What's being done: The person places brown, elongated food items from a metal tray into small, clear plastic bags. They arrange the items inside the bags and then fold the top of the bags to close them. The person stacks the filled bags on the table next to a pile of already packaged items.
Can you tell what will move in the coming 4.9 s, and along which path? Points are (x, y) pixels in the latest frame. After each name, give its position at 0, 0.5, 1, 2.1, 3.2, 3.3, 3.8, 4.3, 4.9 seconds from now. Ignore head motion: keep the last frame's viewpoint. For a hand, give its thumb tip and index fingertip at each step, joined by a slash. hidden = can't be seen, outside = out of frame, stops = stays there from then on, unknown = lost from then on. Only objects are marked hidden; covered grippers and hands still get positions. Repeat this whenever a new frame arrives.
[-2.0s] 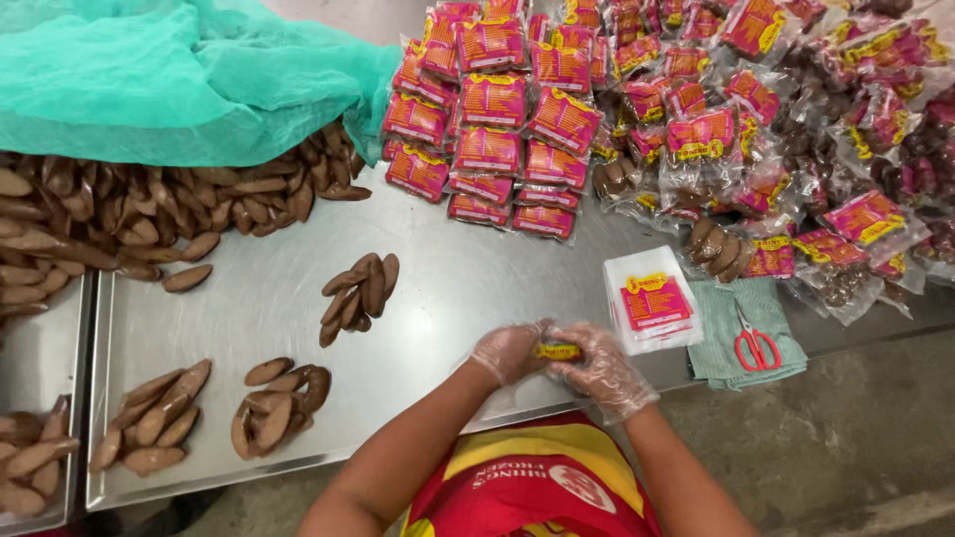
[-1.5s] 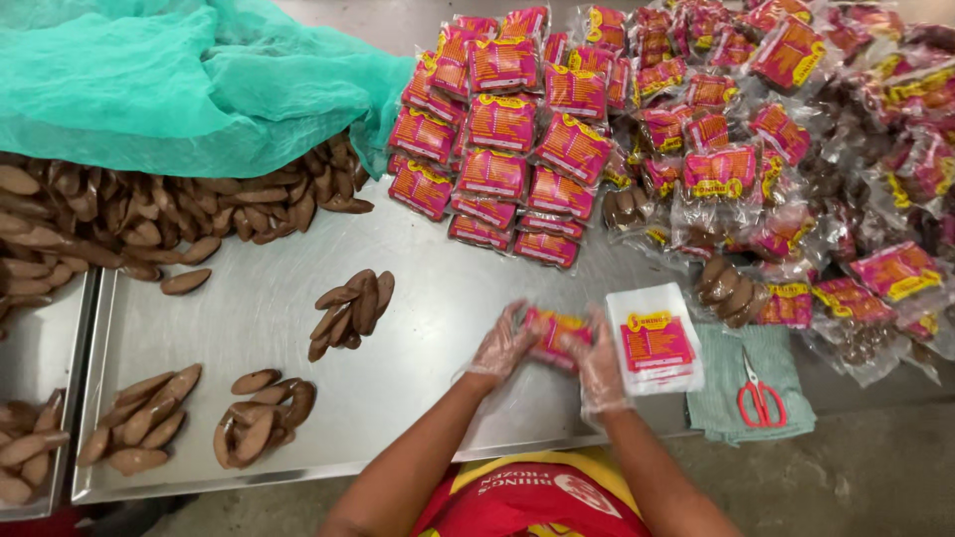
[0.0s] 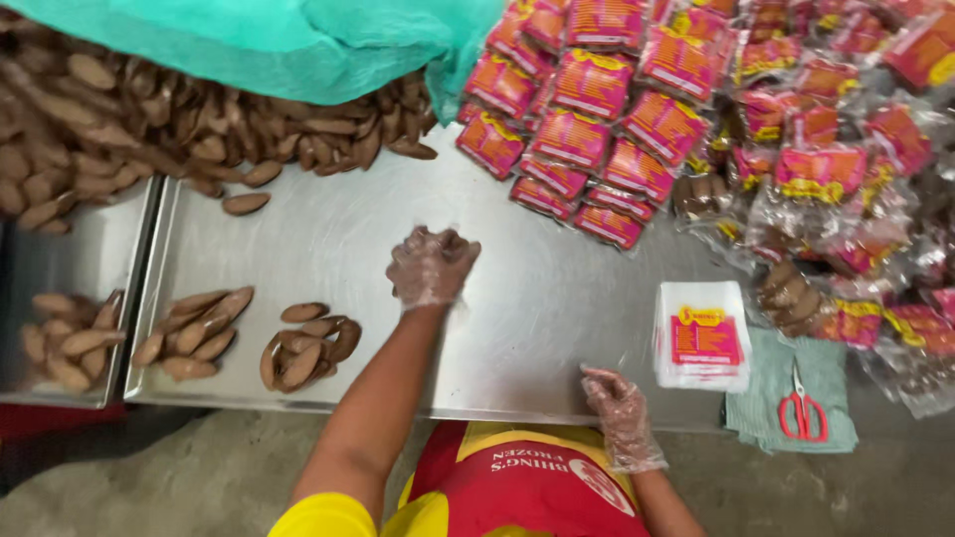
clear plastic bag with pink label: (701, 336) (701, 336) (707, 336) (567, 337) (549, 273) (560, 279) (580, 312) (592, 306) (589, 310)
bunch of brown food slices: (430, 264) (496, 337) stops
left hand: (478, 247)/(456, 230) (543, 348)/(533, 310) (676, 350)/(673, 313) (549, 314)/(552, 291) (514, 305)/(519, 289) (528, 325)/(534, 304) (521, 335)/(506, 330) (564, 379)/(563, 360) (561, 332)/(572, 337)
right hand: (589, 384)/(588, 371) (660, 361)/(674, 337) (690, 337)/(696, 335) (551, 338)/(562, 329) (567, 304)/(550, 290) (562, 301)/(543, 284) (586, 341)/(567, 322) (577, 331)/(572, 317) (576, 336)/(564, 322)

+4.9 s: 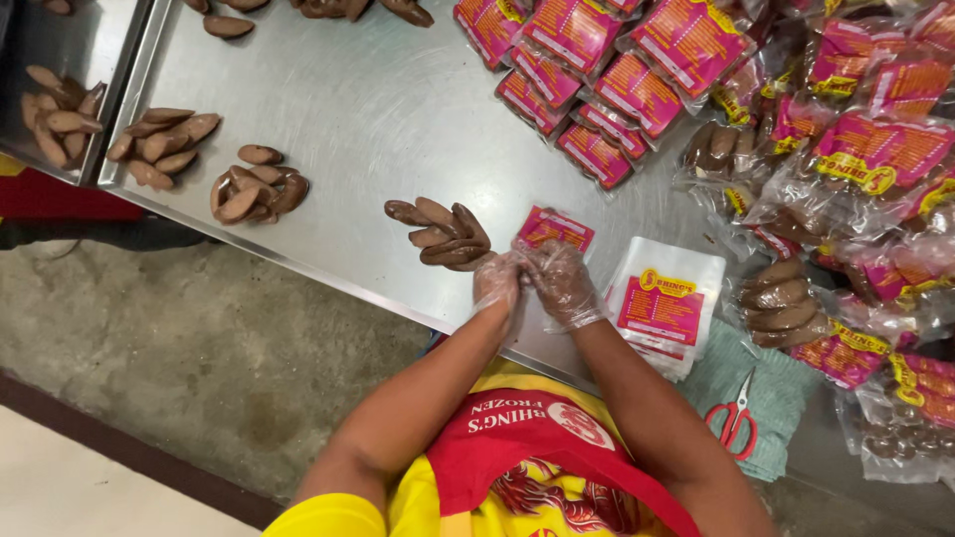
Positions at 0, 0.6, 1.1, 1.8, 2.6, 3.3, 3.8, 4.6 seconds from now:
clear plastic bag with pink label: (551, 240) (553, 236) (552, 234) (554, 239) (552, 239) (554, 250) (544, 252) (526, 262)
left hand: (517, 256)/(529, 264) (437, 225)/(428, 213) (517, 285)/(520, 289) (456, 257)/(470, 246) (527, 287)/(527, 270) (464, 285)/(470, 286) (428, 269)/(438, 242) (462, 285)/(479, 279)
right hand: (524, 262)/(518, 244) (544, 259)/(547, 227) (545, 262)/(538, 226) (558, 272)/(555, 229) (554, 286)/(559, 243) (564, 275)/(559, 260) (557, 266)/(556, 255) (534, 286)/(529, 278)

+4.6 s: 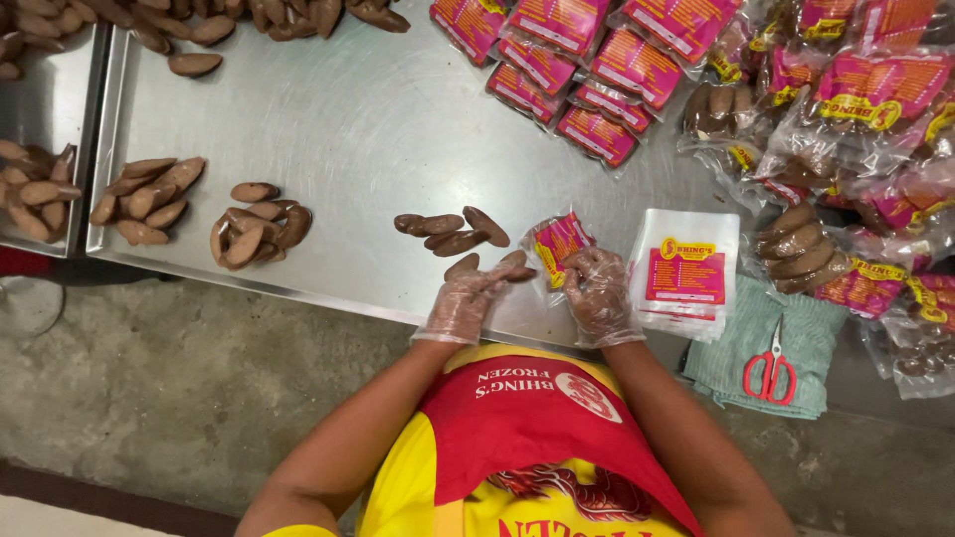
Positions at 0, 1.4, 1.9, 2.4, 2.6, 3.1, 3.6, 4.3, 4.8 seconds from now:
left hand: (506, 285)/(521, 275) (531, 279)/(532, 255) (542, 265)/(539, 262) (524, 260)/(518, 247) (534, 253)/(524, 241) (509, 258)/(497, 249) (456, 270)/(446, 276) (497, 296)/(483, 284) (531, 262)/(533, 260)
right hand: (572, 271)/(566, 264) (584, 242)/(578, 223) (575, 257)/(563, 242) (572, 262)/(570, 251) (566, 274)/(560, 263) (568, 272)/(560, 259) (537, 280)/(551, 243) (548, 282)/(554, 260) (550, 280)/(555, 257)

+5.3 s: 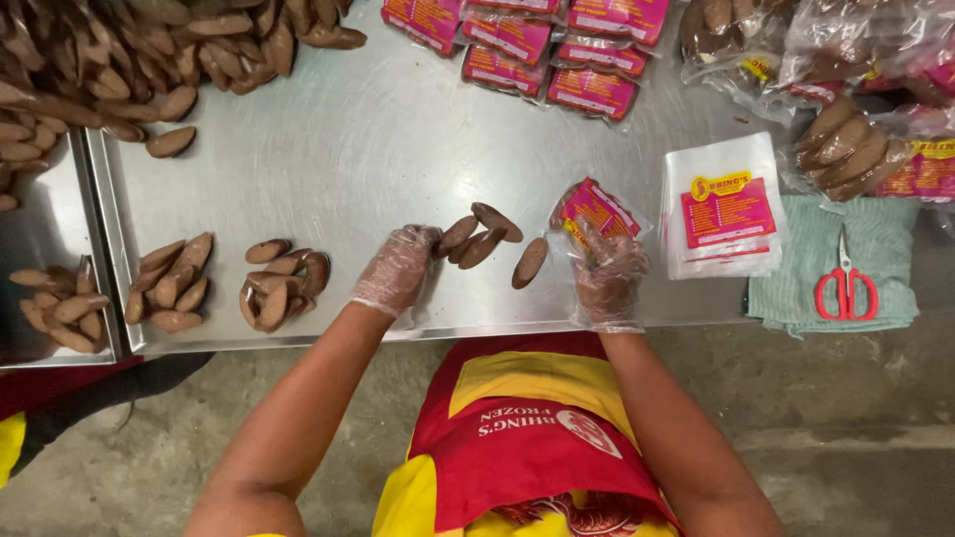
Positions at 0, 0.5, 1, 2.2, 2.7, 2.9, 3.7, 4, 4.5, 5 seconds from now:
clear plastic bag with pink label: (594, 218) (597, 214) (595, 215) (597, 228) (598, 237) stops
brown oval food slice: (480, 249) (480, 249) (480, 249) (480, 249) (479, 258) (471, 248) (555, 308) (563, 287) hidden hidden
left hand: (434, 250)/(440, 234) (516, 301)/(511, 302) (570, 242)/(573, 239) (567, 276)/(572, 270) (490, 266)/(497, 239) (483, 256)/(499, 240) (557, 323)/(559, 322) (568, 306)/(577, 305) (574, 281)/(570, 262) (567, 265)/(577, 256)
right hand: (576, 249)/(580, 223) (574, 248)/(572, 225) (572, 245)/(571, 232) (595, 271)/(604, 286) (609, 290)/(619, 259) (597, 287)/(608, 248) (583, 254)/(570, 235) (575, 272)/(569, 251) (587, 288)/(563, 264) (585, 288)/(565, 274)

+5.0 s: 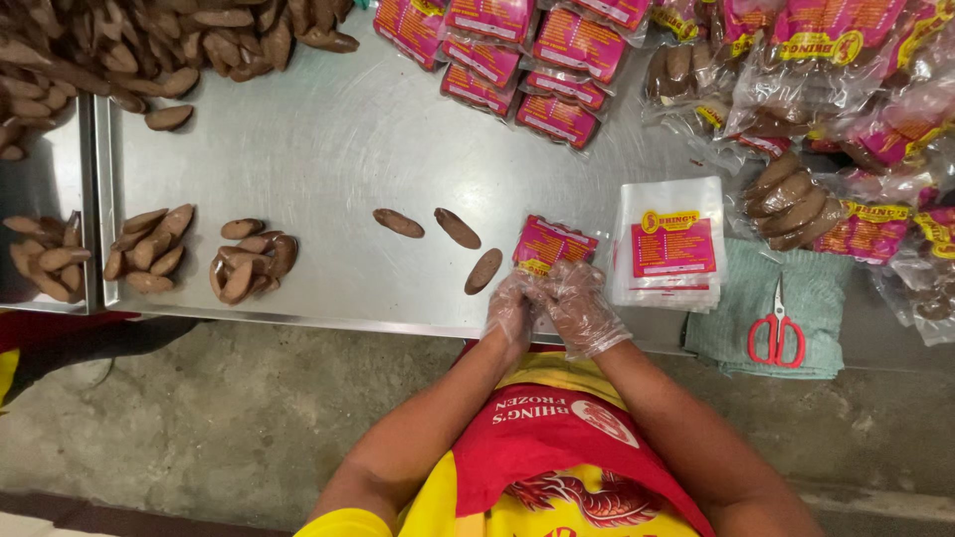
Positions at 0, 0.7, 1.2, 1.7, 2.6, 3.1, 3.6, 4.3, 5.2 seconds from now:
brown oval food slice: (483, 272) (490, 287) (524, 284) hidden hidden hidden hidden hidden hidden
brown oval food slice: (398, 222) (398, 222) (398, 222) (400, 227) (536, 286) hidden hidden hidden hidden
dark brown oval food slice: (457, 228) (457, 228) (457, 228) (457, 228) (457, 228) (457, 228) (450, 228) (549, 286) hidden
left hand: (527, 273)/(539, 267) (491, 310)/(479, 294) (533, 299)/(544, 292) (408, 240)/(423, 226) (533, 293)/(539, 297) (561, 285)/(564, 286) (448, 232)/(456, 220) (543, 309)/(553, 306) (523, 267)/(521, 250)
right hand: (542, 298)/(525, 282) (558, 296)/(555, 267) (543, 297)/(538, 275) (560, 302)/(559, 258) (554, 292)/(563, 280) (562, 291)/(573, 291) (563, 293)/(577, 250) (564, 288)/(561, 266) (570, 287)/(583, 263)

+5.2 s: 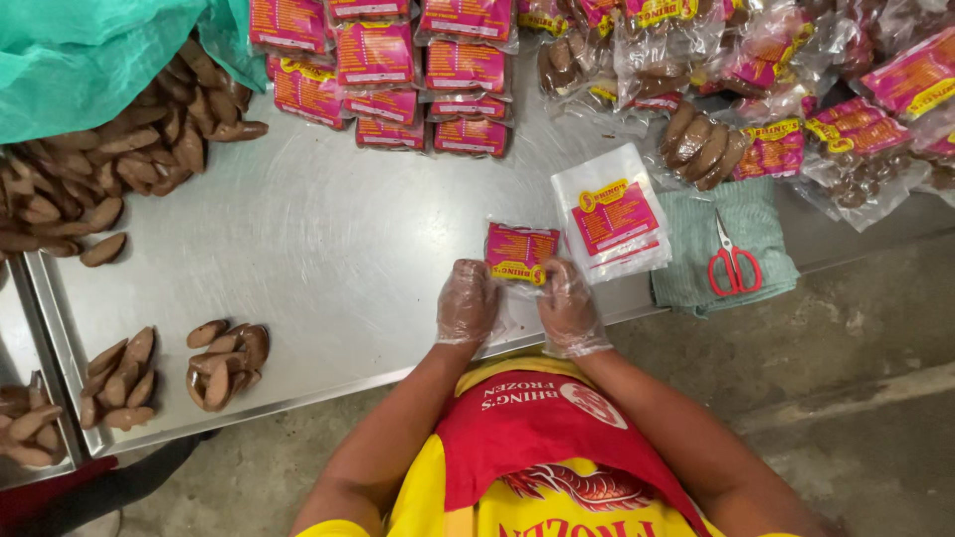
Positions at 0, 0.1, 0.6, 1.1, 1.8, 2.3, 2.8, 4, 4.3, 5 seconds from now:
clear plastic bag with pink label: (519, 257) (522, 262) (517, 274) (518, 273) (536, 278) (522, 277) (526, 304) (490, 294) (496, 296) (500, 290)
left hand: (495, 284)/(489, 269) (495, 283)/(502, 261) (503, 301)/(522, 263) (499, 311)/(504, 270) (528, 295)/(511, 247) (507, 253)/(510, 247) (523, 294)/(532, 254) (476, 295)/(482, 290) (463, 276)/(467, 271) (474, 305)/(470, 301)
right hand: (544, 289)/(548, 264) (548, 296)/(550, 273) (553, 300)/(547, 286) (553, 308)/(550, 289) (550, 266)/(541, 255) (552, 233)/(523, 230) (533, 250)/(504, 285) (511, 285)/(515, 290) (510, 270)/(516, 275) (521, 277)/(516, 263)

